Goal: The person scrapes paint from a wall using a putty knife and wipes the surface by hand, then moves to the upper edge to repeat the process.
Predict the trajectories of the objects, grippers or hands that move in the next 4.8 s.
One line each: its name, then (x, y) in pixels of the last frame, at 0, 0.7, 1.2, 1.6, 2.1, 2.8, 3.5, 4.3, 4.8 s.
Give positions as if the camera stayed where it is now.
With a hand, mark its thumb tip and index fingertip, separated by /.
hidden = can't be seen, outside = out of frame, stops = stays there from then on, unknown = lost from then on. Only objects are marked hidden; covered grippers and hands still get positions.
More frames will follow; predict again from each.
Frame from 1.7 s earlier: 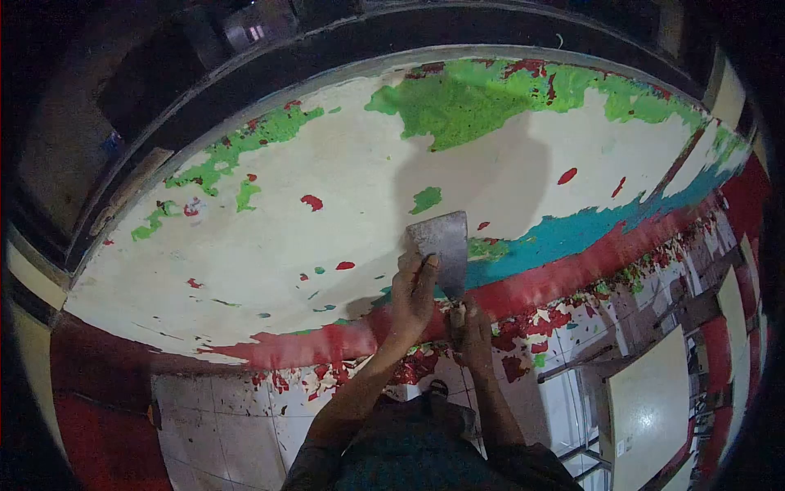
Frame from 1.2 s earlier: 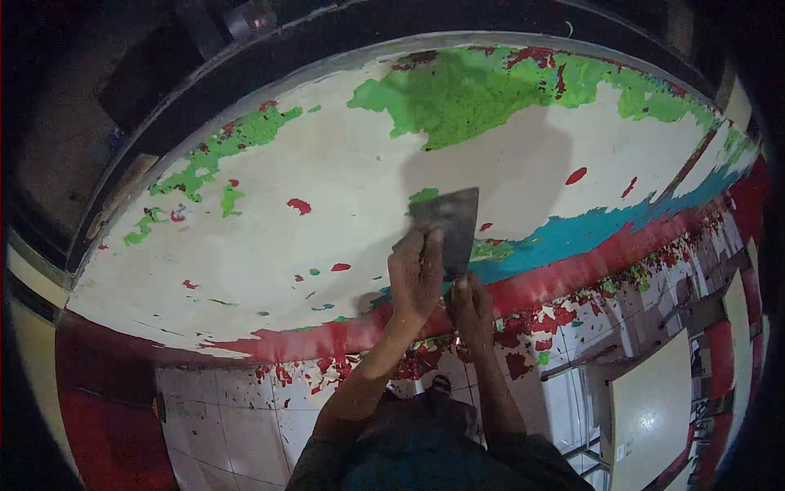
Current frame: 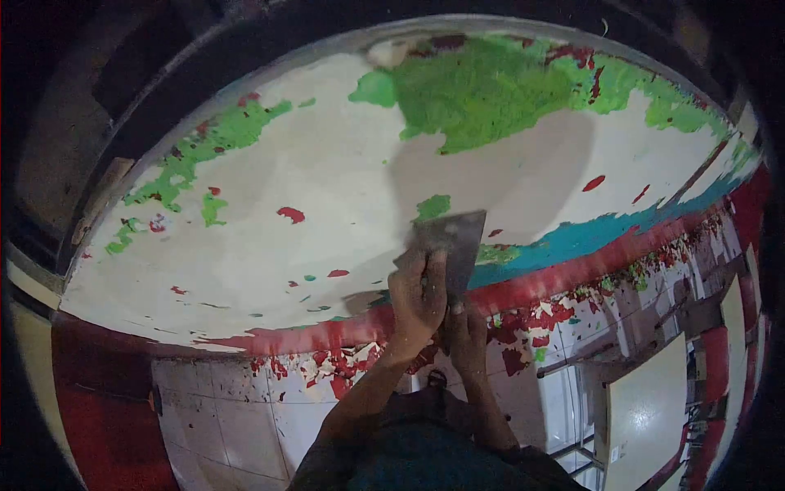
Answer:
wide metal putty knife: (455, 266) (462, 289) (372, 277) (370, 270) (376, 273) (374, 275) (384, 273) (376, 279) (369, 274)
left hand: (438, 257)/(437, 255) (435, 278)/(438, 272) (337, 265)/(346, 258) (335, 258)/(343, 255) (335, 261)/(351, 258) (340, 265)/(349, 264) (351, 265)/(357, 268) (334, 249)/(353, 264) (326, 246)/(345, 259)
right hand: (457, 305)/(444, 313) (457, 329)/(447, 318) (385, 317)/(377, 315) (382, 316)/(373, 320) (384, 321)/(376, 311) (381, 325)/(373, 313) (392, 327)/(384, 315) (384, 329)/(375, 322) (380, 321)/(370, 325)

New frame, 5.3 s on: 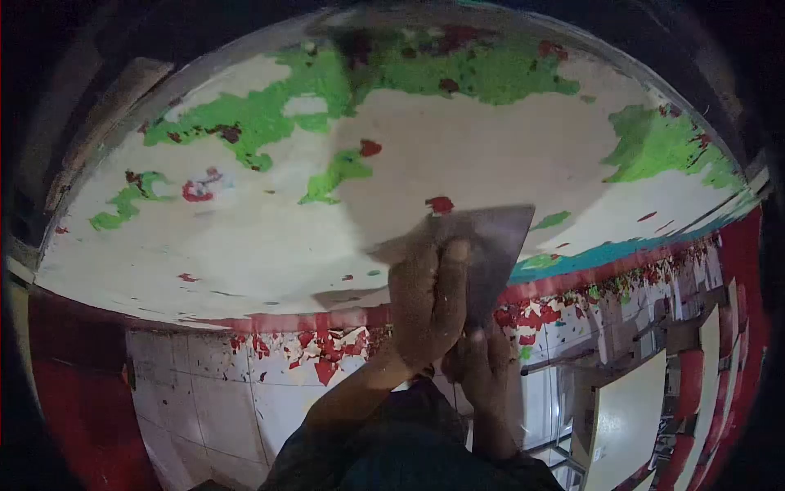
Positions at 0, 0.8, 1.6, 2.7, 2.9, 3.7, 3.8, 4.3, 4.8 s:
wide metal putty knife: (483, 277) (488, 275) (489, 282) (491, 278) (490, 267) (500, 280) (499, 271) (549, 304) (535, 311)
left hand: (459, 240)/(466, 253) (466, 245)/(469, 239) (467, 245)/(466, 235) (467, 248)/(470, 256) (467, 233)/(466, 256) (474, 247)/(475, 247) (475, 237)/(475, 233) (463, 279)/(467, 234) (452, 320)/(459, 297)
right hand: (476, 332)/(456, 311) (483, 331)/(456, 329) (484, 335)/(462, 331) (484, 340)/(465, 334) (483, 336)/(460, 330) (493, 340)/(474, 327) (493, 326)/(473, 315) (537, 357)/(519, 337) (523, 361)/(507, 339)

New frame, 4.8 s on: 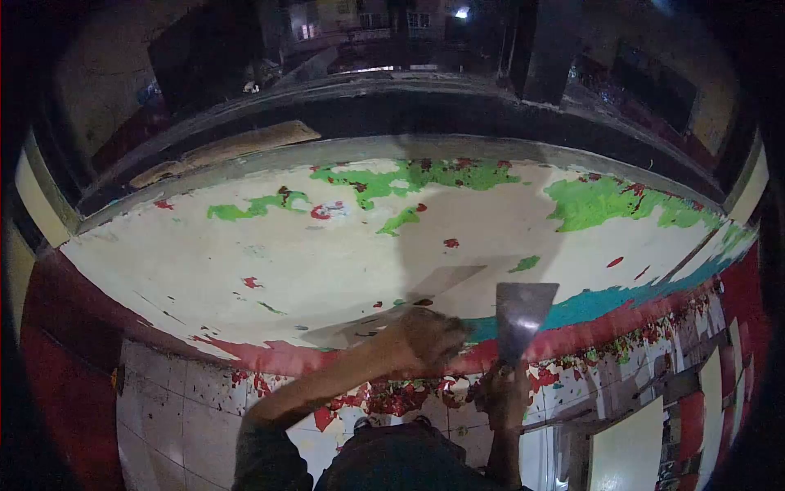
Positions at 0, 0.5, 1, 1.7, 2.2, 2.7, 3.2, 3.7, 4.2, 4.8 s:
wide metal putty knife: (518, 333) (432, 300) (430, 299) (424, 290) (435, 290) (445, 277) (440, 288) (436, 289) (433, 289) (429, 287)
left hand: (454, 337)/(460, 322) (405, 263)/(408, 268) (405, 271)/(406, 290) (398, 264)/(400, 273) (410, 265)/(415, 273) (422, 260)/(421, 248) (411, 259)/(415, 279) (408, 262)/(409, 285) (404, 260)/(408, 282) (397, 252)/(403, 270)
right hand: (509, 370)/(496, 357) (435, 344)/(421, 339) (429, 342)/(417, 341) (423, 344)/(413, 332) (430, 347)/(416, 342) (438, 339)/(423, 335) (438, 348)/(425, 349) (436, 349)/(426, 351) (432, 345)/(422, 344) (429, 340)/(419, 345)

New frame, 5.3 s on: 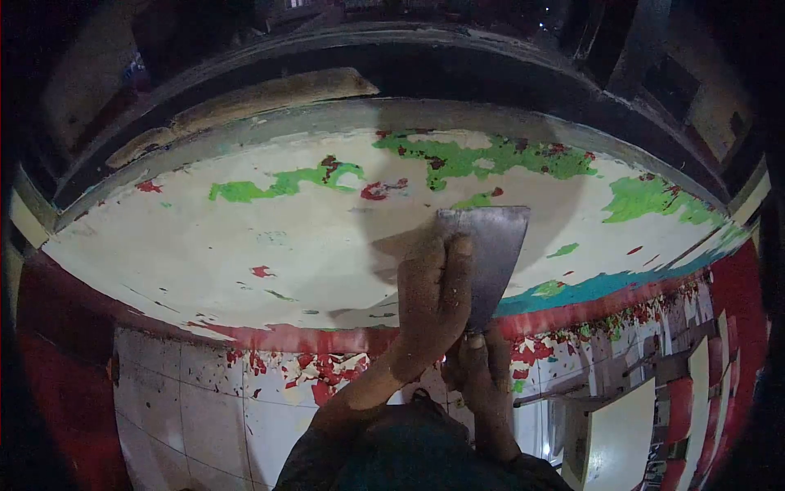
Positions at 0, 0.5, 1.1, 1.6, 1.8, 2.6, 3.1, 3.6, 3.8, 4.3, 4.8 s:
wide metal putty knife: (485, 275) (484, 276) (482, 280) (502, 271) (502, 268) (508, 275) (508, 272) (509, 274) (509, 276) (509, 275) (508, 269)
left hand: (463, 245)/(463, 256) (470, 241)/(465, 246) (472, 244)/(462, 233) (484, 262)/(475, 246) (491, 256)/(481, 245) (500, 251)/(490, 263) (498, 242)/(486, 255) (499, 242)/(488, 264) (499, 243)/(488, 265) (500, 240)/(491, 256) (496, 240)/(485, 227)
right hand: (476, 338)/(459, 335) (473, 336)/(451, 325) (470, 332)/(449, 323) (489, 335)/(465, 331) (486, 329)/(465, 329) (497, 339)/(479, 334) (504, 334)/(485, 331) (499, 335)/(484, 340) (506, 338)/(480, 331) (502, 334)/(482, 327) (501, 328)/(483, 329)

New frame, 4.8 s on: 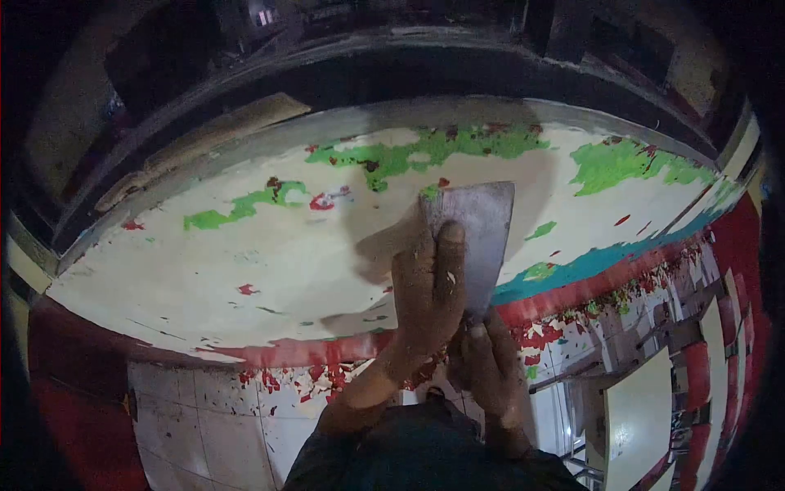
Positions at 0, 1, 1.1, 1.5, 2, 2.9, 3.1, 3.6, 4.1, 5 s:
wide metal putty knife: (475, 258) (481, 258) (481, 260) (485, 257) (492, 254) (491, 260) (494, 243) (495, 241) (562, 240) (510, 273)
left hand: (454, 230)/(445, 219) (463, 226)/(454, 212) (465, 229)/(457, 210) (469, 222)/(458, 232) (476, 214)/(470, 238) (473, 226)/(466, 248) (478, 208)/(470, 230) (478, 211)/(465, 241) (435, 230)/(420, 198) (412, 189)/(427, 185)
right hand: (476, 318)/(460, 321) (479, 317)/(459, 318) (479, 329)/(461, 328) (487, 315)/(464, 304) (493, 316)/(472, 315) (496, 328)/(475, 318) (498, 320)/(478, 314) (496, 314)/(476, 308) (548, 302)/(530, 290) (523, 318)/(500, 306)

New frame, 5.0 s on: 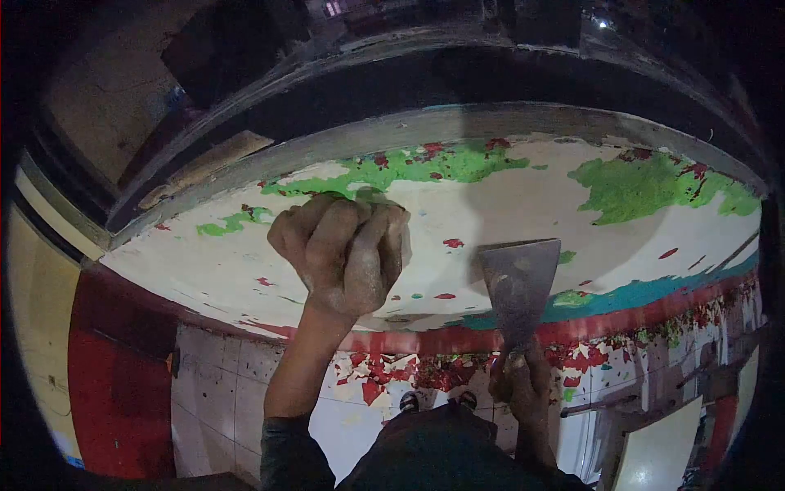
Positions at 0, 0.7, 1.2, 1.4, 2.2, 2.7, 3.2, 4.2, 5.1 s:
wide metal putty knife: (519, 302) (518, 302) (516, 301) (519, 301) (513, 303) (510, 308) (507, 308) (433, 285) (437, 283)
left hand: (381, 211)/(383, 212) (389, 230)/(385, 214) (394, 209)/(377, 205) (392, 215)/(372, 205) (396, 220)/(389, 212) (392, 214)/(365, 205) (373, 231)/(363, 221) (378, 243)/(391, 220) (373, 241)/(392, 220)
right hand: (519, 355)/(504, 335) (520, 353)/(503, 342) (518, 353)/(502, 356) (522, 352)/(506, 353) (517, 354)/(501, 342) (515, 361)/(498, 355) (510, 363)/(497, 354) (416, 343)/(399, 331) (419, 340)/(400, 329)

